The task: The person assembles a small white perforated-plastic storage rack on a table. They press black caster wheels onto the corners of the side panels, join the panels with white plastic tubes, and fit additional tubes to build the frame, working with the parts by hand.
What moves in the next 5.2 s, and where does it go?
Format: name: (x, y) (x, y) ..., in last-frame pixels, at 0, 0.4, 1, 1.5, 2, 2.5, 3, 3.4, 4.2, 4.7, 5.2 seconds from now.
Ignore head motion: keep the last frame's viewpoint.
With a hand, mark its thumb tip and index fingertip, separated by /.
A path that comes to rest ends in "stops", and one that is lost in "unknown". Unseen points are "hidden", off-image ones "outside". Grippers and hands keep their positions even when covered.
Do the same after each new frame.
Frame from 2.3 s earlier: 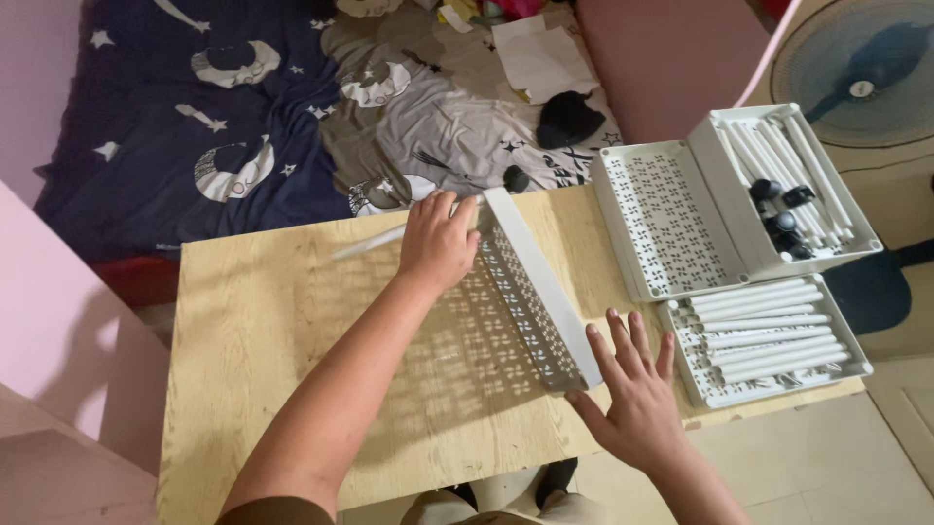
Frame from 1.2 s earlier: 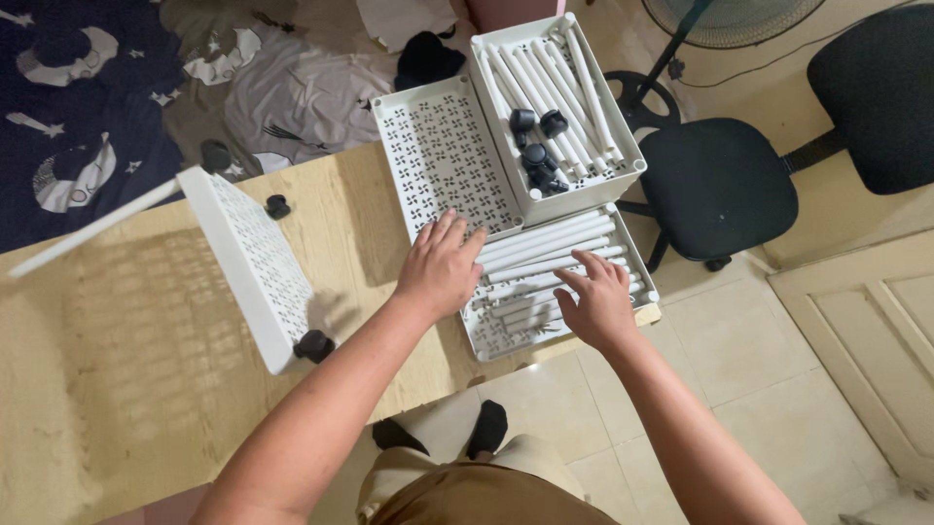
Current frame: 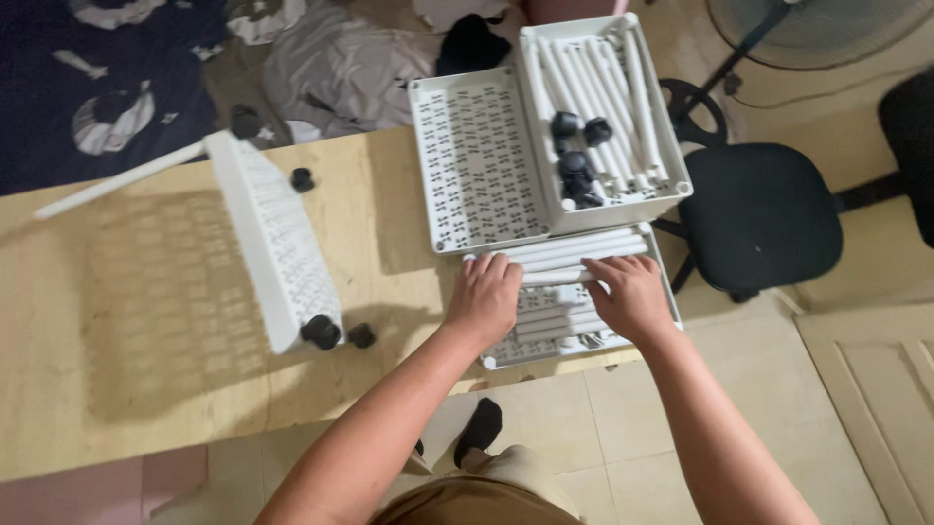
white perforated tray with black casters and one attached tube: (274, 241) (274, 241) (272, 237) (298, 230) (304, 224) (295, 229) (290, 228) (293, 226) (284, 228) stops
white plastic tube: (555, 277) (467, 259) (199, 349) (209, 363) (202, 366) (213, 369) (208, 369) (222, 359) (192, 377) (218, 363) (218, 367)
left hand: (507, 288)/(516, 281) (472, 264)/(474, 227) (257, 337)/(247, 308) (252, 352)/(244, 335) (253, 352)/(240, 334) (259, 351)/(247, 361) (275, 342)/(261, 351) (293, 322)/(272, 363) (286, 331)/(276, 329) (316, 324)/(307, 347) (314, 320)/(314, 339)
right hand: (590, 284)/(584, 262) (508, 258)/(494, 233) (326, 330)/(310, 284) (358, 325)/(340, 282) (360, 316)/(342, 285) (351, 322)/(330, 290) (345, 328)/(325, 296) (345, 326)/(325, 293) (340, 330)/(319, 297) stops

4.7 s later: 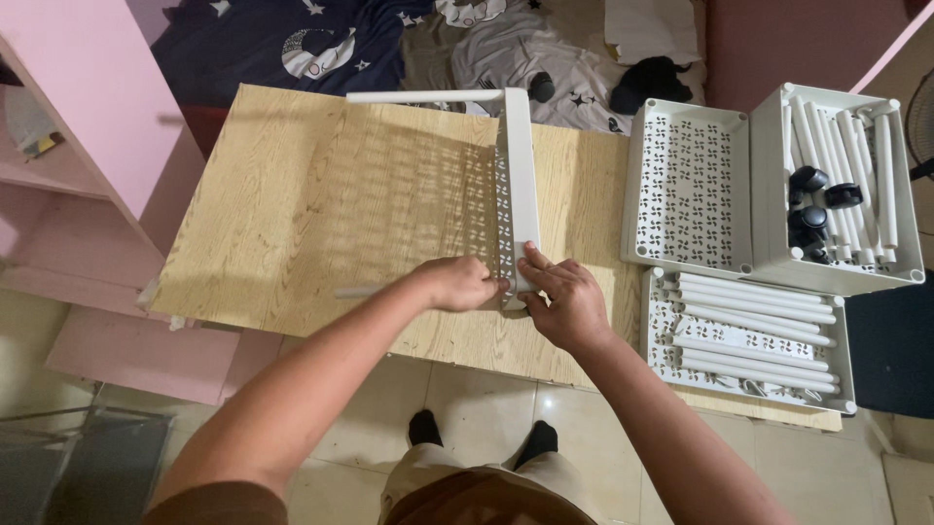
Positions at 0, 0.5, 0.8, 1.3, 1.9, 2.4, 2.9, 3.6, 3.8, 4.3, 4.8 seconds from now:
white perforated tray with black casters and one attached tube: (515, 197) (513, 197) (521, 196) (521, 193) (520, 197) (523, 196) (526, 191) (535, 197) (546, 203) (538, 230) (543, 219)
white plastic tube: (423, 289) (422, 292) (423, 285) (427, 281) (423, 287) (424, 279) (424, 271) (434, 265) (441, 265) (439, 250) (423, 151)
left hand: (505, 285)/(481, 303) (503, 281)/(488, 298) (512, 279)/(497, 277) (523, 278)/(490, 304) (497, 287)/(484, 290) (505, 285)/(476, 282) (511, 271)/(483, 283) (513, 273)/(491, 282) (485, 281)/(491, 263) (493, 259)/(502, 239) (489, 150)/(497, 129)
right hand: (525, 299)/(521, 265) (524, 300)/(518, 266) (526, 302)/(520, 267) (525, 300)/(523, 267) (525, 298)/(523, 265) (526, 298)/(525, 262) (524, 295)/(524, 262) (534, 294)/(535, 258) (539, 298)/(541, 262) (562, 282)/(573, 257) (523, 277)/(557, 202)

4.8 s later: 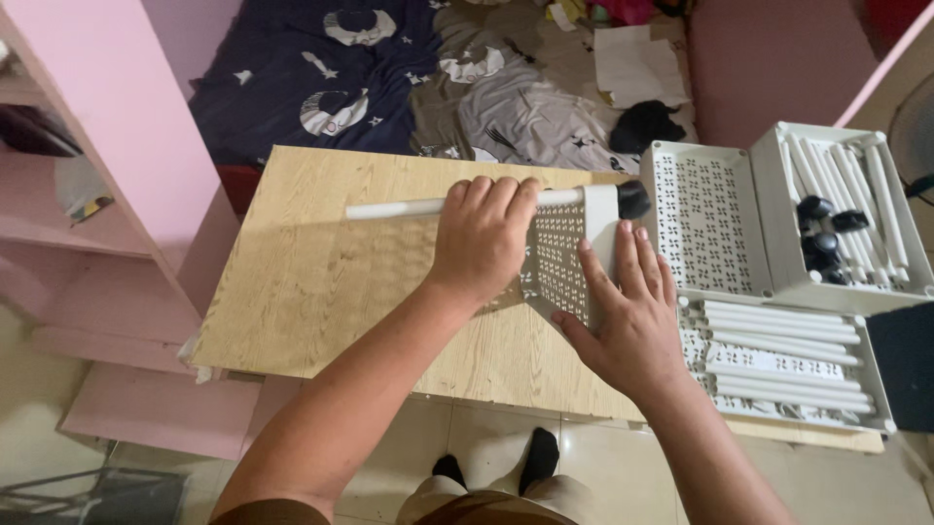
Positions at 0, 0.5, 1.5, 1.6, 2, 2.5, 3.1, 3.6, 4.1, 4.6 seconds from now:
white perforated tray with black casters and one attached tube: (576, 260) (557, 204) (559, 196) (564, 200) (581, 205) (542, 200) (486, 217) (482, 233) stops
white plastic tube: (464, 204) (414, 175) (418, 188) (418, 203) (418, 203) (418, 203) (402, 270) (393, 308) (394, 302) (395, 296)
left hand: (525, 201)/(531, 182) (455, 167)/(467, 123) (492, 164)/(523, 126) (533, 178)/(584, 155) (561, 184)/(587, 153) (486, 175)/(504, 131) (400, 178)/(403, 162) (410, 224)/(415, 218) (425, 255)/(393, 235) (572, 344)/(560, 299)
right hand: (559, 315)/(587, 244) (559, 253)/(548, 214) (577, 225)/(569, 195) (573, 229)/(579, 190) (570, 273)/(615, 228) (560, 253)/(584, 211) (563, 265)/(569, 225) (526, 277)/(558, 220) (549, 292)/(605, 245) (695, 365)/(699, 350)

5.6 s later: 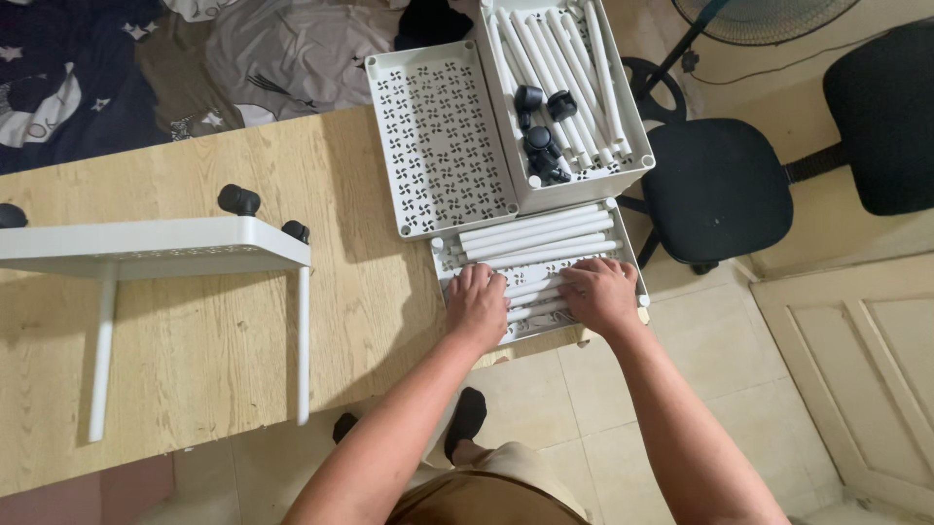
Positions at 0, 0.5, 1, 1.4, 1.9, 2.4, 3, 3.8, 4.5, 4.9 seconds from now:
white perforated tray with black casters and one attached tube: (146, 248) (146, 248) (146, 248) (131, 239) (219, 221) (250, 253) (250, 251) (242, 253) (236, 254) (233, 254)
white plastic tube: (536, 289) (502, 272) (324, 293) (118, 321) outside (23, 282) outside (18, 258) (38, 253) (44, 248)
left hand: (506, 299)/(501, 289) (465, 290)/(458, 281) (340, 293)/(339, 267) (155, 338)/(136, 301) (49, 346)/(33, 304) (61, 296)/(64, 255) (25, 252)/(30, 220) (71, 242)/(82, 239) (100, 230)/(106, 247) (105, 207)/(118, 245)
right hand: (565, 290)/(564, 274) (547, 268)/(544, 253) (379, 272)/(365, 255) (177, 280)/(142, 246) (163, 208)/(177, 183) (207, 224)/(214, 196) (168, 202)/(136, 167) (188, 241)/(154, 180) (237, 259)/(191, 214) (238, 260)/(191, 213)

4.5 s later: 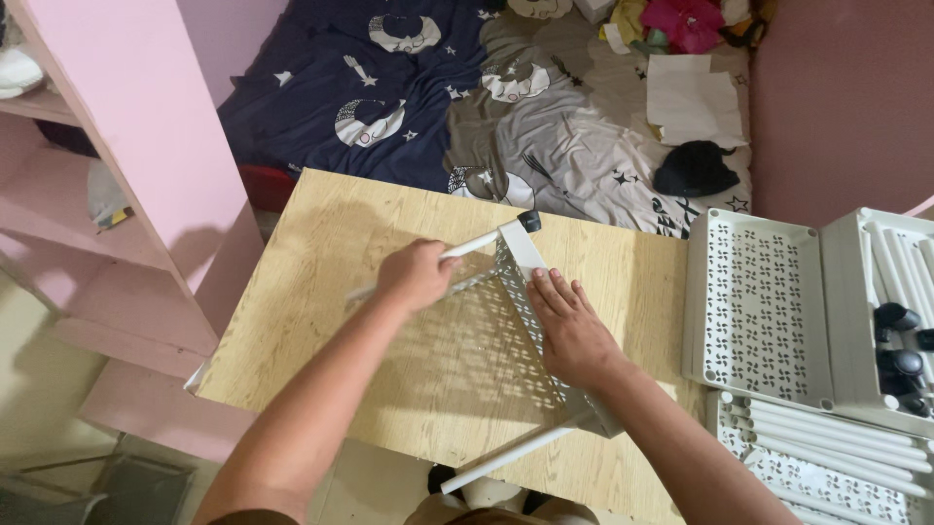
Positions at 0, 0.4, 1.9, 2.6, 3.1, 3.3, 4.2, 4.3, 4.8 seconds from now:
white plastic tube: (425, 265) (431, 264) (433, 261) (428, 266) (435, 257) (425, 265) (443, 253) (443, 252) (435, 263)
left hand: (453, 260)/(443, 271) (468, 246)/(452, 273) (472, 240)/(454, 248) (466, 244)/(448, 254) (471, 236)/(459, 261) (474, 243)/(459, 259) (496, 230)/(475, 259) (497, 232)/(479, 254) (497, 241)/(484, 237)
right hand: (550, 330)/(533, 281) (551, 332)/(534, 281) (539, 308)/(536, 259) (548, 315)/(536, 263) (572, 325)/(536, 275) (571, 328)/(535, 281) (572, 326)/(538, 280) (573, 325)/(539, 278) (542, 320)/(545, 268)

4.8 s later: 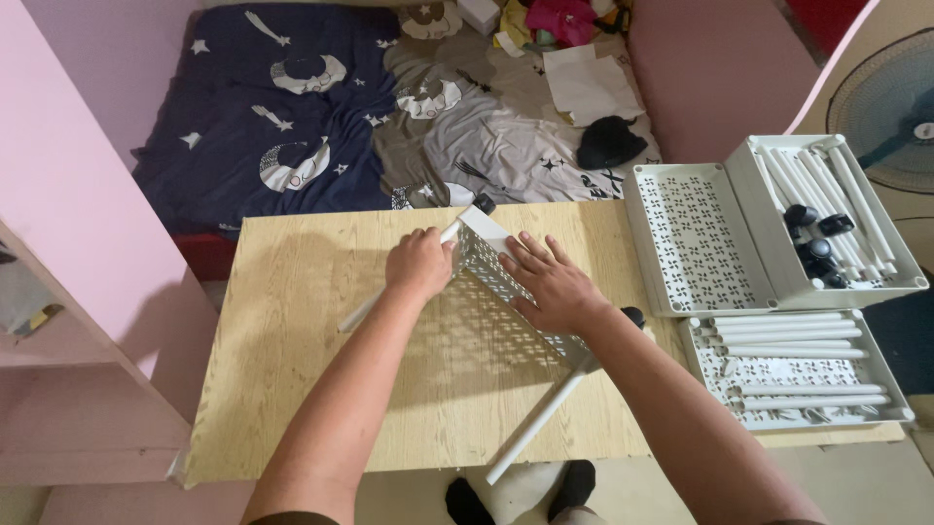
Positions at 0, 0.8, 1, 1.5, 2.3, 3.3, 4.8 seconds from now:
white plastic tube: (792, 353) (792, 353) (792, 353) (754, 351) (729, 352) (517, 429) (456, 383)
left hand: (451, 243)/(437, 243) (592, 254)/(582, 217) (672, 284)/(668, 247) (701, 362)/(699, 346) (691, 365)/(694, 359) (516, 429)/(506, 415) (486, 375)/(476, 374)
right hand: (513, 303)/(502, 254) (643, 307)/(634, 277) (716, 333)/(709, 309) (764, 378)/(755, 355) (755, 354)/(750, 343) (591, 347)/(577, 306) (553, 370)/(553, 332)

